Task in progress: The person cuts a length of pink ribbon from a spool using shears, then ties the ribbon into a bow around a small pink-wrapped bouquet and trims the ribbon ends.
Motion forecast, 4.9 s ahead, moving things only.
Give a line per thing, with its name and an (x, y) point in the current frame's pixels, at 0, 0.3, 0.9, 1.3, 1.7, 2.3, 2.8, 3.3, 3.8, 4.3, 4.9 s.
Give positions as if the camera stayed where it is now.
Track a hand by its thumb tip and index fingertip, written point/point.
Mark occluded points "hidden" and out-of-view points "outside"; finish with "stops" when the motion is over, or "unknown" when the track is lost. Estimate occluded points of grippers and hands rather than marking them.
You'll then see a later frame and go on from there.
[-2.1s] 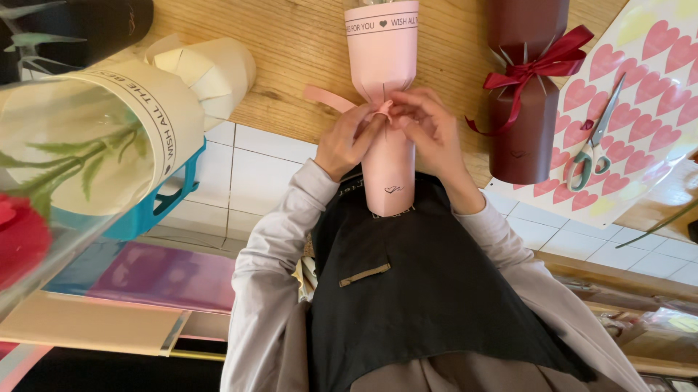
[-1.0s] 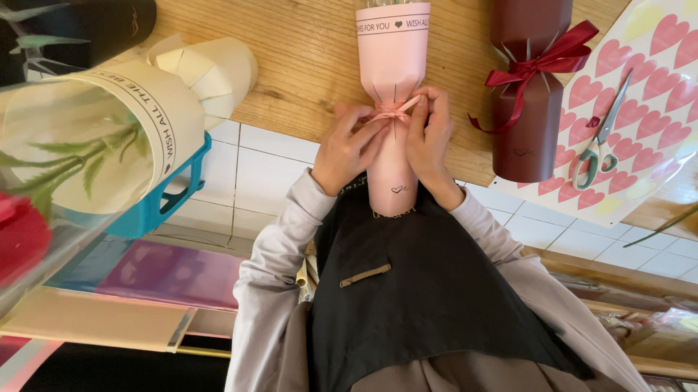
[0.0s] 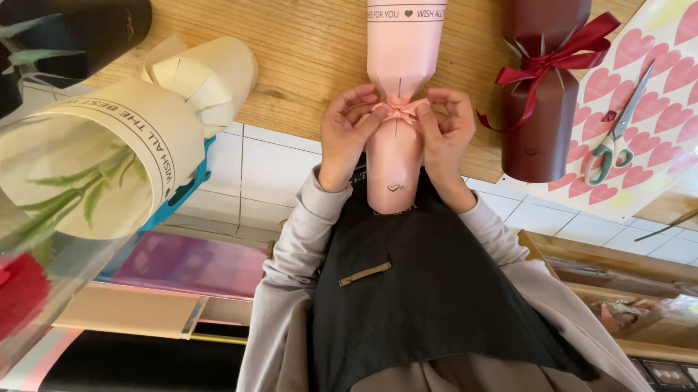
pink-wrapped bouquet: (399, 93) (400, 89) (400, 84) (401, 87) (398, 89) (403, 88) (402, 93) (404, 91) (408, 91) (409, 83) (407, 81)
pink ribbon: (398, 112) (399, 109) (399, 102) (401, 103) (398, 104) (402, 101) (402, 106) (401, 103) (408, 98) stops
left hand: (386, 109)/(371, 85) (382, 100)/(368, 90) (366, 100)/(357, 128) (359, 106)/(352, 83) (382, 111)/(370, 94) (381, 105)/(373, 85) (383, 99)/(377, 87) (377, 101)/(375, 88) (387, 102)/(387, 103) (379, 82)/(384, 85) (363, 78)/(373, 83)
right hand: (426, 105)/(433, 92) (437, 105)/(443, 99) (439, 95)/(459, 101) (449, 102)/(450, 91) (421, 97)/(425, 88) (436, 94)/(426, 94) (417, 159)/(419, 143) (426, 137)/(421, 133) (422, 86)/(429, 89) (439, 90)/(428, 95) (442, 86)/(437, 90)

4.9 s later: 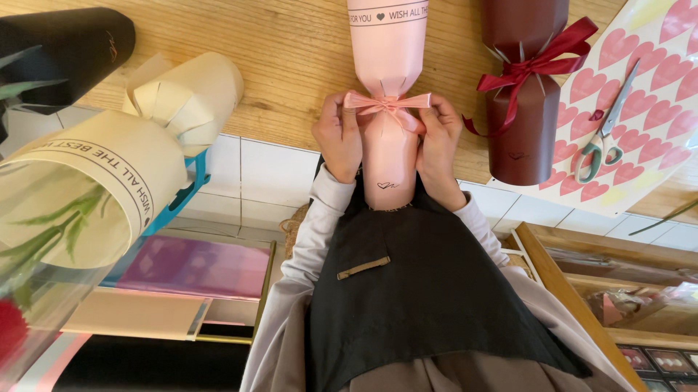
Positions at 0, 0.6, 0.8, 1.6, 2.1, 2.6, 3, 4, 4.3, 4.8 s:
pink-wrapped bouquet: (388, 93) (387, 105) (386, 110) (387, 136) (387, 147) (384, 151) (378, 210) (341, 344) (341, 344) (353, 271)
pink ribbon: (388, 106) (385, 117) (384, 122) (386, 144) (385, 153) (383, 157) (378, 210) (341, 335) (341, 335) (345, 294)
left hand: (344, 93)/(355, 97) (366, 133)/(357, 121) (357, 148)/(354, 135) (383, 190)/(380, 182) (380, 197)/(379, 195) (376, 200)/(385, 206) (374, 247)/(378, 260) outside outside (341, 368)/(354, 363)
right hand: (424, 96)/(419, 100) (417, 120)/(412, 115) (413, 145)/(413, 139) (395, 190)/(396, 177) (403, 192)/(399, 184) (399, 193)/(395, 195) (379, 243)/(385, 256) (353, 263)/(362, 273) (354, 261)/(361, 270) (397, 205)/(397, 210)

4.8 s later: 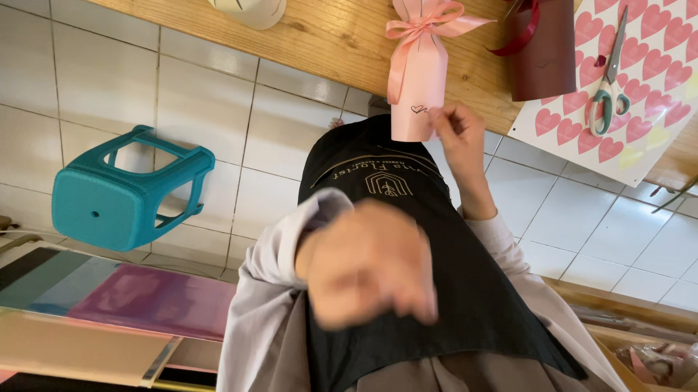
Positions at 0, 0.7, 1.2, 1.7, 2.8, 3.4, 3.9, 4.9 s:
pink-wrapped bouquet: (419, 41) (419, 14) outside outside outside outside outside outside
pink ribbon: (421, 27) (422, 6) outside outside outside outside outside outside
left hand: (398, 184)/(414, 179) (394, 38)/(402, 24) outside outside (399, 39)/(402, 29) (383, 31)/(373, 2) outside outside
right hand: (430, 109)/(429, 119) (431, 38)/(424, 22) outside outside (405, 50)/(405, 38) (434, 26)/(440, 11) outside outside

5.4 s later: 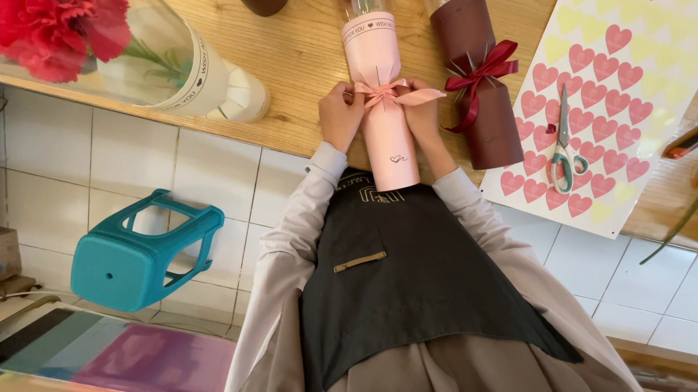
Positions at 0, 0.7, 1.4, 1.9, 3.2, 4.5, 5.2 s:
left hand: (359, 90)/(357, 91) (355, 89)/(353, 90) (350, 95)/(358, 100) (372, 116)/(364, 101) (391, 137)/(387, 135) (396, 146)/(389, 139) (341, 102)/(345, 110)
right hand: (397, 80)/(393, 83) (405, 83)/(396, 92) (404, 82)/(396, 90) (412, 92)/(416, 80) (391, 141)/(390, 143) (395, 139)/(393, 146) (382, 80)/(401, 72)

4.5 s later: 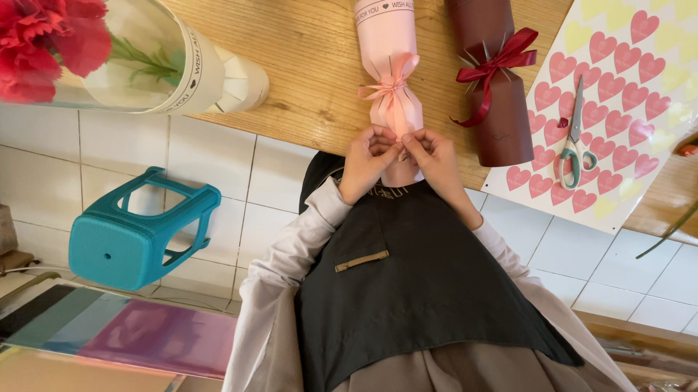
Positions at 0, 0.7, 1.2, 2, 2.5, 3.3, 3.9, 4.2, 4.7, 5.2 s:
left hand: (402, 142)/(395, 134) (346, 93)/(349, 101) (366, 85)/(363, 80) (358, 84)/(371, 92) (361, 85)/(369, 88) (385, 133)/(384, 129) (396, 137)/(396, 135) (397, 137)/(397, 137) (400, 137)/(398, 139) (401, 143)/(399, 141)
right hand: (402, 135)/(400, 142) (392, 73)/(412, 64) (422, 69)/(417, 65) (428, 84)/(420, 89) (425, 80)/(418, 80) (412, 123)/(411, 127) (399, 139)/(400, 145) (394, 142)/(397, 146) (392, 145)/(395, 149) (403, 139)/(400, 147)

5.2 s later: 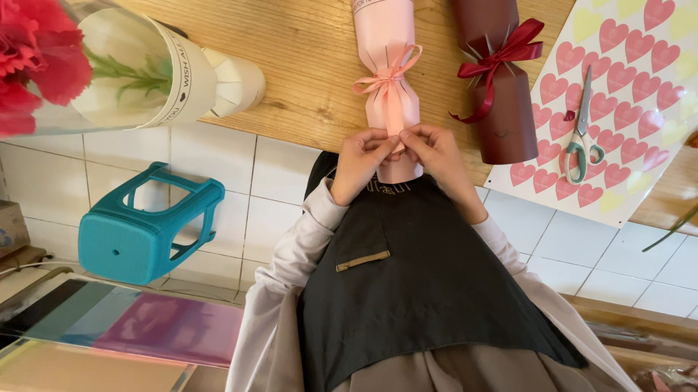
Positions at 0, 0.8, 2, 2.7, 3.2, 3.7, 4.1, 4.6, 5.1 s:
pink-wrapped bouquet: (389, 72) (389, 71) (394, 68) (396, 68) (397, 65) (400, 60) (407, 53) (420, 42) (414, 41)
pink ribbon: (389, 81) (390, 81) (394, 76) (395, 76) (397, 73) (400, 69) (408, 65) (422, 56) (415, 54)
left hand: (399, 137)/(397, 135) (357, 124)/(362, 127) (395, 127)/(396, 120) (402, 117)/(397, 109) (405, 117)/(401, 106) (412, 117)/(407, 101) (426, 111)/(411, 94) (438, 98)/(420, 79) (449, 93)/(457, 83)
right hand: (401, 133)/(398, 141) (397, 139)/(399, 140) (403, 119)/(403, 119) (401, 125)/(406, 118) (413, 119)/(412, 111) (420, 114)/(423, 106) (428, 120)/(440, 94) (447, 98)/(448, 94) (451, 93)/(448, 91)

